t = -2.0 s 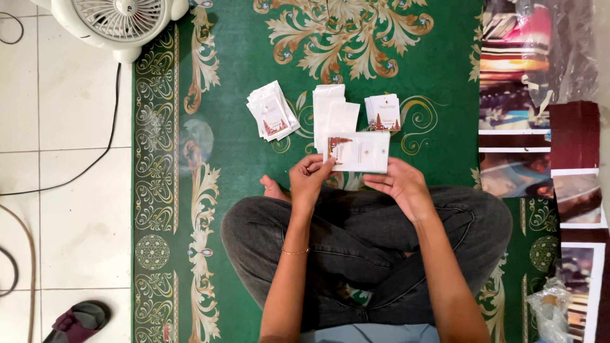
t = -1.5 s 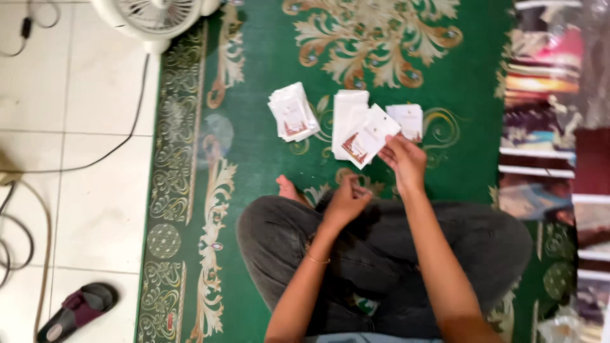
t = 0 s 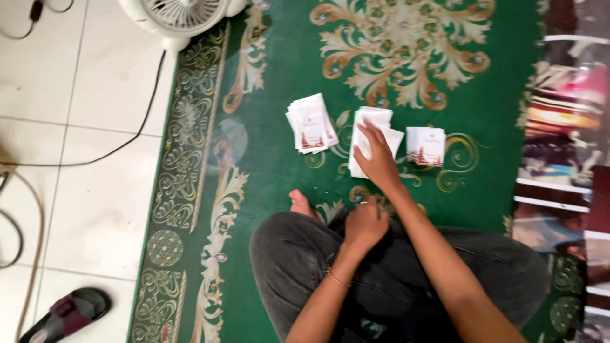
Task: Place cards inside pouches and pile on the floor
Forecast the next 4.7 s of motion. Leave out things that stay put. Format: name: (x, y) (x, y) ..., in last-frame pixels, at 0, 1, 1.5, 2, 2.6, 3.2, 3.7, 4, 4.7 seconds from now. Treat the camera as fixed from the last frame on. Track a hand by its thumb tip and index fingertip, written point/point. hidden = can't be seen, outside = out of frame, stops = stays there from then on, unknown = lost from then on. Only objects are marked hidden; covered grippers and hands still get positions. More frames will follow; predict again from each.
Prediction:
white clear-front plastic pouch: (386, 145) (384, 159) (386, 150) (402, 156) (399, 154) (399, 153) (394, 154) stops
left hand: (384, 213)/(377, 205) (375, 200)/(377, 196) (395, 156)/(386, 165) (396, 167)/(385, 148) (411, 175)/(409, 169) (406, 176)/(406, 172) (405, 183)/(400, 180) (403, 177)/(396, 181) (406, 172)/(396, 184)
right hand: (351, 149)/(354, 126) (388, 178)/(387, 176) (423, 167)/(437, 149) (414, 168)/(415, 167) (406, 172)/(411, 171) (404, 172)/(410, 170) (404, 175)/(408, 170) (403, 173)/(408, 168) (406, 177)/(403, 170)

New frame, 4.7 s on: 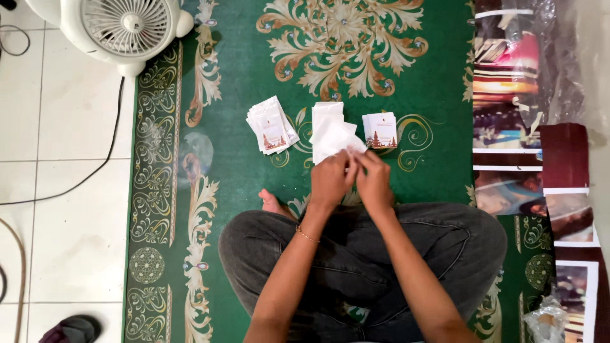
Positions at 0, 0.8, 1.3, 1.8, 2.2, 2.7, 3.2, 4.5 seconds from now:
white clear-front plastic pouch: (337, 144) (322, 152) (322, 152) (316, 146) stops
white card with red temple print: (381, 131) (381, 131) (381, 131) (381, 131) (381, 131) (387, 132) (388, 130) (347, 180)
left hand: (349, 156)/(343, 169) (289, 139)/(330, 130) (292, 140)/(339, 133) (286, 141)/(323, 131) (285, 140)/(333, 136) (286, 139)/(331, 135) (283, 140)/(329, 134) (281, 145)/(327, 136)
right hand: (353, 161)/(347, 155) (333, 171)/(332, 162) (335, 169)/(327, 157) (337, 170)/(335, 167) (390, 128)/(405, 122) (393, 131)/(399, 129) (396, 130)/(403, 124) (349, 183)/(355, 165)

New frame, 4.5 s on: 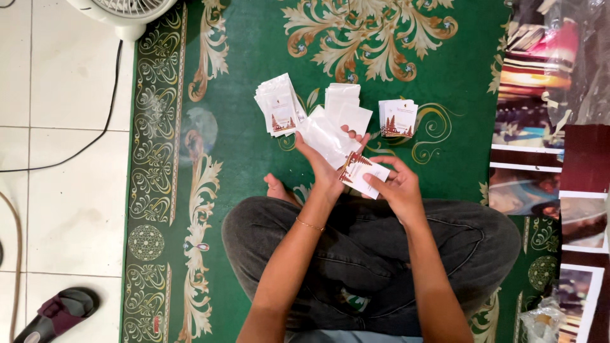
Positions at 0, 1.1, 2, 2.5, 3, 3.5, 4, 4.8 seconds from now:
white clear-front plastic pouch: (329, 138) (334, 135) (334, 138) (335, 137) (336, 135) (335, 136) (337, 136) (346, 138)
left hand: (294, 131)/(344, 124) (302, 130)/(359, 124) (305, 127)/(360, 124) (304, 131)/(360, 126) (305, 132)/(363, 125) (305, 133)/(363, 126) (304, 134)/(364, 126) (308, 137)/(372, 132)
right hand: (365, 178)/(372, 158) (372, 171)/(384, 154) (372, 171)/(384, 157) (369, 170)/(383, 158) (367, 170)/(382, 159) (370, 169)/(384, 159) (371, 170)/(386, 158) (359, 165)/(388, 161)

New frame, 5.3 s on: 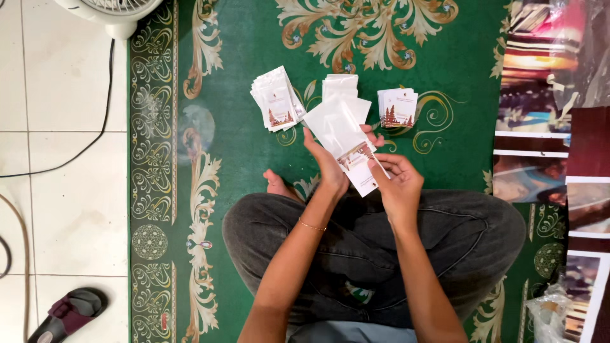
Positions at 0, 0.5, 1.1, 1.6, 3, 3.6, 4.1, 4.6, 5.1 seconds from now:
white clear-front plastic pouch: (338, 131) (334, 130) (347, 137) (352, 137) (383, 149) (378, 144) (377, 133) (347, 114) (276, 99)
white card with red temple print: (363, 169) (361, 161) (357, 149) (361, 146) (378, 142) (371, 138) (368, 138) (345, 120) (278, 105)
left hand: (302, 130)/(370, 123) (295, 133)/(361, 119) (312, 130)/(379, 130) (316, 128)/(381, 124) (354, 130)/(364, 130) (354, 132)/(356, 121) (355, 149)/(349, 143) (358, 168)/(352, 164) (347, 172)/(357, 174)
right hand: (372, 160)/(379, 155) (368, 169)/(371, 170) (366, 161)/(369, 165) (366, 155)/(378, 148) (381, 152)/(390, 142) (388, 157)/(392, 147) (412, 135)/(414, 128) (357, 123)/(360, 122) (284, 101)/(288, 94)

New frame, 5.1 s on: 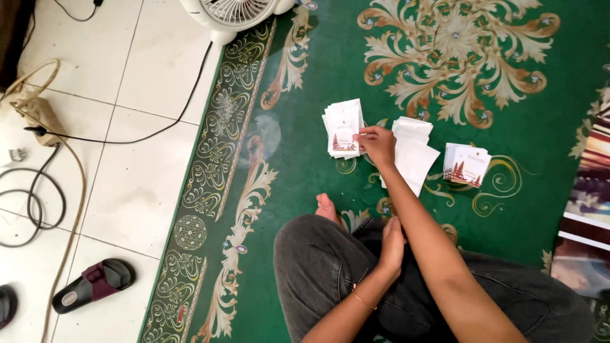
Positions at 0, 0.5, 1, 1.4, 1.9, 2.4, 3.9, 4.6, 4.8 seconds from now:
white clear-front plastic pouch: (417, 165) (417, 165) (417, 165) (417, 165) (413, 176) (406, 195) (419, 212) (424, 194) (417, 196)
left hand: (398, 219)/(409, 223) (406, 221)/(415, 222) (408, 229)/(418, 230) (409, 230)/(419, 233) (405, 224)/(415, 224) (410, 208)/(411, 213) (427, 223)/(423, 222) (409, 185)/(429, 187) (396, 180)/(438, 170)
right hand: (354, 137)/(359, 130) (381, 142)/(384, 139) (402, 199)/(407, 180) (410, 195)/(407, 187) (415, 194)/(416, 191) (442, 223)/(448, 209) (435, 228)/(441, 230) (445, 214)/(449, 206) (431, 218)/(438, 211)

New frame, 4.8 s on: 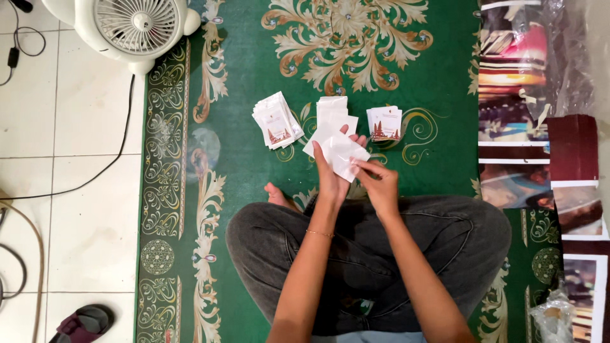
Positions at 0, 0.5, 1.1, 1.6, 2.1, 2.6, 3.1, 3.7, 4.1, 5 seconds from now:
white clear-front plastic pouch: (338, 154) (337, 155) (331, 156) (336, 162) (329, 158) (323, 142) (325, 143) (340, 147) (343, 151) (327, 147)
white card with red temple print: (386, 125) (386, 125) (386, 125) (386, 125) (386, 125) (386, 125) (390, 125) (380, 146) (377, 154) (363, 161)
left hand: (311, 143)/(346, 126) (328, 144)/(337, 131) (312, 149)/(348, 141) (314, 150)/(348, 147) (309, 142)/(337, 141) (302, 125)/(326, 123) (304, 126)/(328, 123) (327, 127)/(352, 128) (334, 129)/(357, 135) (306, 130)/(334, 128)
right hand: (353, 168)/(356, 160) (353, 169)/(358, 157) (342, 180)/(352, 160) (343, 178)/(346, 160) (344, 176)/(348, 163) (392, 119)/(407, 113) (400, 119)/(408, 116) (386, 158)/(405, 128) (375, 170)/(378, 150) (359, 177)/(359, 164)

